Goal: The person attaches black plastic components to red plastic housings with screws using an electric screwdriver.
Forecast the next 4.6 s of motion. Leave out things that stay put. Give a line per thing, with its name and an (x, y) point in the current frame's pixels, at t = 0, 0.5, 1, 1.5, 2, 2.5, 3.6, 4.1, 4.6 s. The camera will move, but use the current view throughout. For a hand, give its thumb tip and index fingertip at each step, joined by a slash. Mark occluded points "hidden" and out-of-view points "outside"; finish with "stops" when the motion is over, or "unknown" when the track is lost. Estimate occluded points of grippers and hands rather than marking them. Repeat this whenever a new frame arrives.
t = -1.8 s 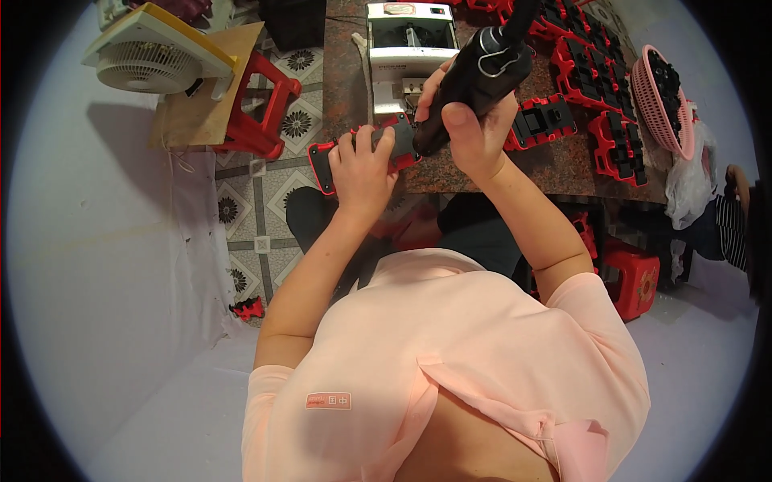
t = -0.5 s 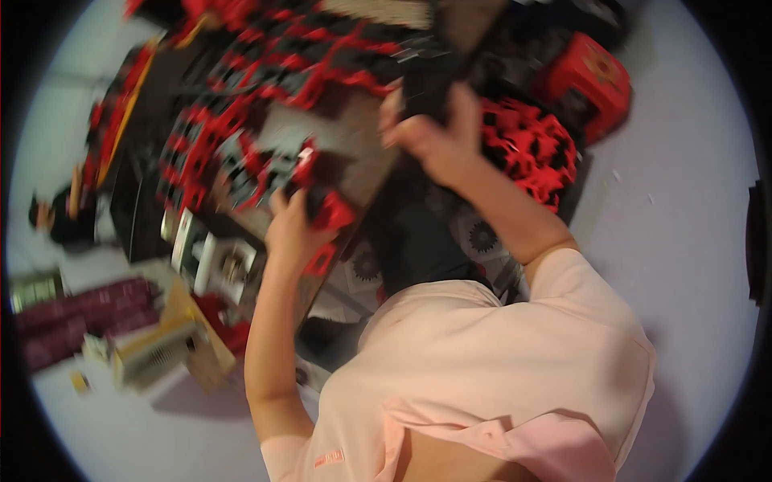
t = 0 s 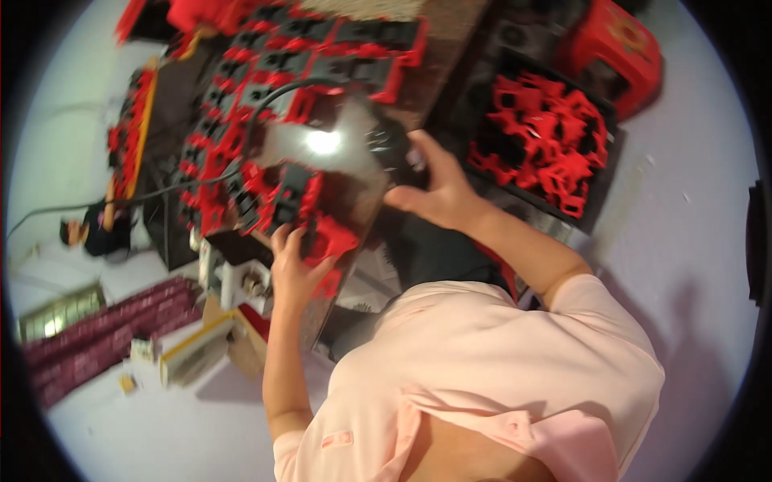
black corded electric screwdriver: (396, 151) (314, 155) (438, 181) (529, 186) (503, 188) (479, 181) (525, 164) (508, 168) (497, 138)
red housing with black plate: (328, 251) (331, 256) (422, 259) (518, 143) (514, 176) hidden hidden hidden hidden
red housing with black plate: (294, 202) (303, 195) (487, 160) (524, 110) (520, 142) hidden hidden hidden hidden
red housing with black plate: (247, 199) (247, 199) (247, 199) (247, 199) (247, 199) (247, 199) (523, 129) hidden hidden
left hand: (329, 257)/(302, 228) (330, 263)/(308, 227) (430, 252)/(440, 212) (522, 143)/(518, 106) (517, 161)/(497, 142) (405, 190)/(403, 166) (502, 153)/(497, 109) (479, 192)/(488, 179) (391, 129)/(379, 104)
right hand: (379, 201)/(388, 150) (302, 200)/(312, 151) (410, 233)/(439, 149) (505, 221)/(533, 165) (491, 225)/(511, 172) (462, 223)/(483, 160) (504, 190)/(528, 152) (483, 194)/(504, 150) (459, 178)/(479, 130)

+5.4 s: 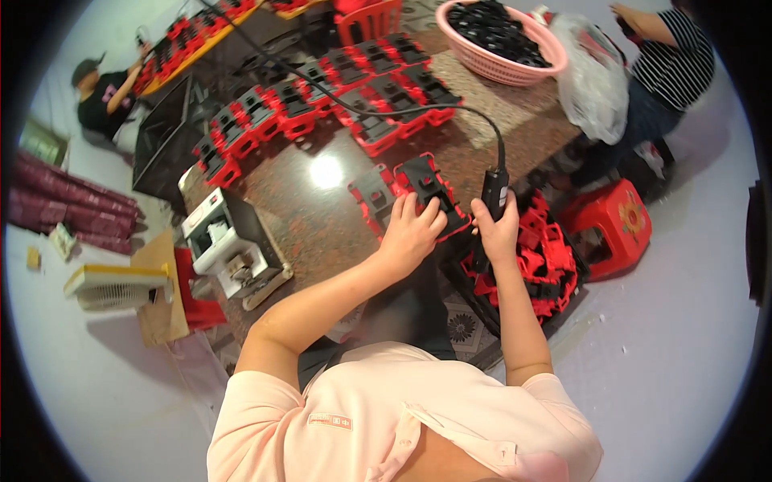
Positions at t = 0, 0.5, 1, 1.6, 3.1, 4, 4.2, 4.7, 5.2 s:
black corded electric screwdriver: (491, 211) (396, 181) (285, 200) (204, 242) (168, 299) (195, 260) (187, 288) (182, 338) (186, 334)
red housing with black plate: (376, 200) (303, 197) (282, 294) (272, 307) (271, 312) (276, 312) (279, 312) (267, 321) (289, 300)
red housing with black plate: (431, 195) (346, 174) stops
left hand: (431, 234)/(439, 213) (337, 226)/(325, 192) (273, 335)/(282, 316) (296, 312)/(275, 285) (289, 299)/(277, 288) (293, 315)/(278, 293) (295, 316)/(281, 295) (277, 301)/(254, 286) (307, 305)/(292, 279)
right hand: (474, 199)/(489, 195) (366, 178)/(387, 165) (260, 215)/(271, 193) (192, 275)/(193, 236) (171, 332)/(162, 297) (181, 267)/(185, 246) (170, 289)/(174, 269) (179, 360)/(170, 315) (195, 373)/(177, 334)

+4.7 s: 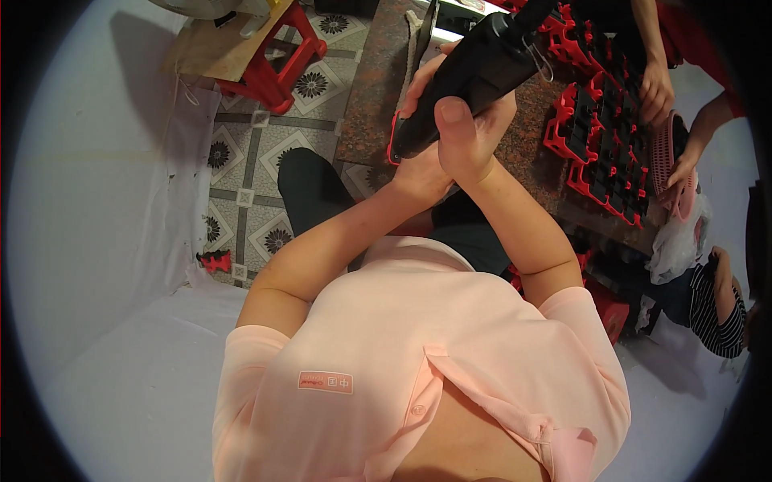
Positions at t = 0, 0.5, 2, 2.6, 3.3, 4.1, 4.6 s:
black corded electric screwdriver: (464, 84) (429, 78) (544, 66) (545, 67) (533, 54) (544, 87) (515, 56)
red housing with black plate: (428, 145) (448, 145) (404, 131) (406, 131) (404, 128) (393, 131) (391, 132)
left hand: (480, 145)/(469, 110) (474, 169)/(471, 134) (412, 153)/(436, 117) (413, 151)/(437, 116) (413, 146)/(435, 116) (403, 148)/(421, 109) (403, 148)/(421, 113)
right hand: (438, 102)/(440, 39) (366, 130)/(395, 60) (534, 37)/(550, 30) (544, 49)/(549, 37) (495, 39)/(522, 23) (543, 81)/(536, 46) (486, 36)/(515, 30)

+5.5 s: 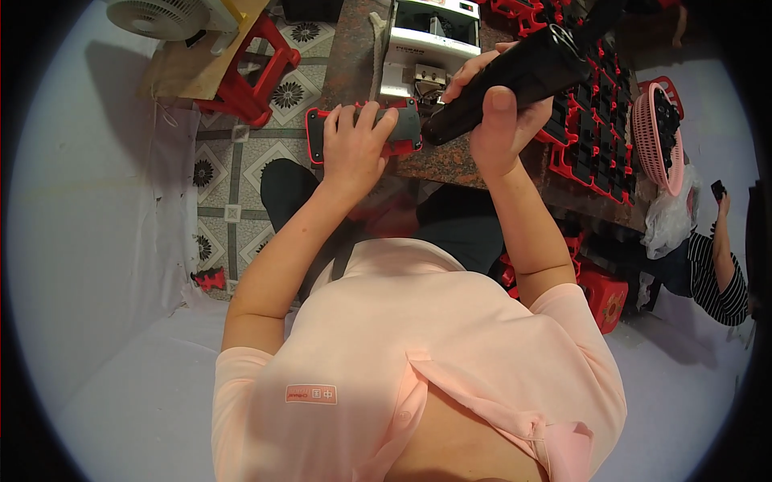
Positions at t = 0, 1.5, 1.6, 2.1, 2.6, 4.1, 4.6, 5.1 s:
black corded electric screwdriver: (507, 84) (610, 223) (605, 211) (599, 206) (617, 249) (566, 109) (480, 31) (470, 20)
red housing with black plate: (364, 133) (515, 98) stops
red housing with black plate: (555, 117) (555, 117) (555, 117) (555, 117) (552, 102) (406, 129) (411, 138) (411, 137)
left hand: (377, 147)/(392, 109) (503, 80)/(511, 46) (487, 52)/(487, 15) (469, 40)/(469, 9) (540, 134)/(554, 119) (354, 128)/(379, 121) (429, 159)/(449, 129) (429, 160)/(448, 126)
right hand: (495, 90)/(494, 43) (630, 242)/(623, 192) (625, 228)/(615, 178) (609, 217)/(605, 169) (627, 263)/(625, 221) (554, 90)/(569, 82) (435, 22)/(476, 14) (420, 22)/(461, 2)

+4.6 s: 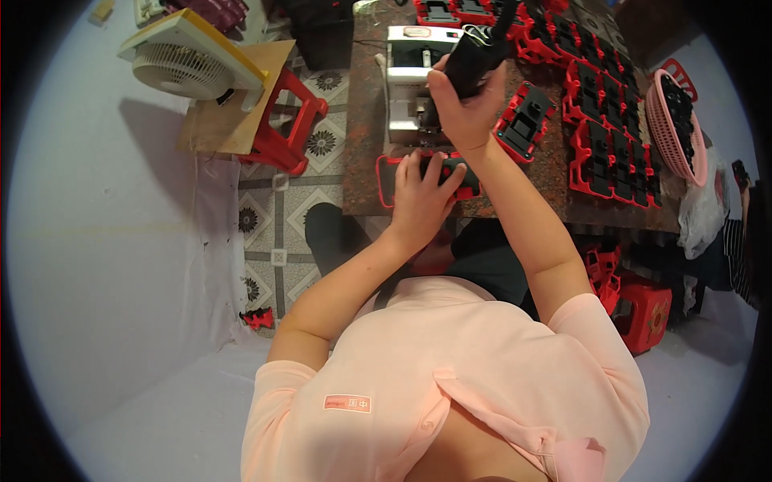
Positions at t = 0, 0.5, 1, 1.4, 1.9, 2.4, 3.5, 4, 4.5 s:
black corded electric screwdriver: (463, 70) (453, 62) (462, 82) (443, 87) (473, 106) (470, 102) (419, 82) (431, 44) (473, 44)
red housing with black plate: (428, 180) (427, 178) (420, 175) (418, 183) (419, 176) (422, 175) (408, 182) (425, 168) (429, 173)
left hand: (450, 197)/(462, 166) (450, 198)/(461, 164) (451, 197)/(460, 160) (450, 200)/(455, 161) (451, 197)/(452, 160) (449, 198)/(452, 159) (442, 194)/(446, 156) (451, 186)/(438, 143) (446, 192)/(454, 155)
right hand: (421, 71)/(457, 54) (408, 74)/(441, 46) (428, 81)/(456, 58) (403, 109)/(434, 73) (436, 112)/(464, 77) (440, 101)/(468, 72) (383, 103)/(430, 60) (391, 66)/(438, 36) (447, 23)/(468, 20)

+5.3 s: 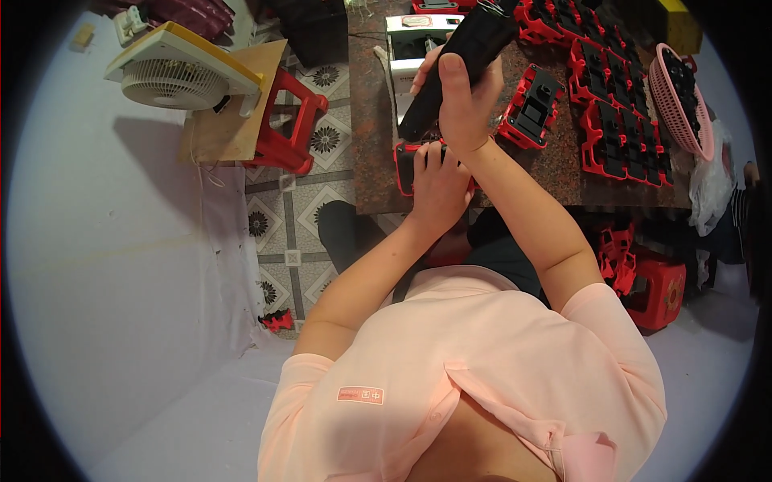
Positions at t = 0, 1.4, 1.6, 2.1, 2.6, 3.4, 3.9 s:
black corded electric screwdriver: (458, 66) (418, 37) (421, 40) (424, 34) stops
red housing with black plate: (437, 167) (442, 159) (446, 158) (444, 156) (431, 151) stops
left hand: (468, 180)/(466, 162) (469, 181)/(471, 140) (471, 182)/(472, 140) (476, 177)/(475, 137) (503, 258)/(517, 247) (544, 223)/(565, 191) (536, 227)/(565, 189)
right hand: (444, 51)/(447, 44) (380, 55)/(384, 16) (386, 57)/(389, 20) (524, 195)/(531, 183) (538, 258)/(564, 243) (540, 261)/(552, 256) (551, 344)/(549, 351)

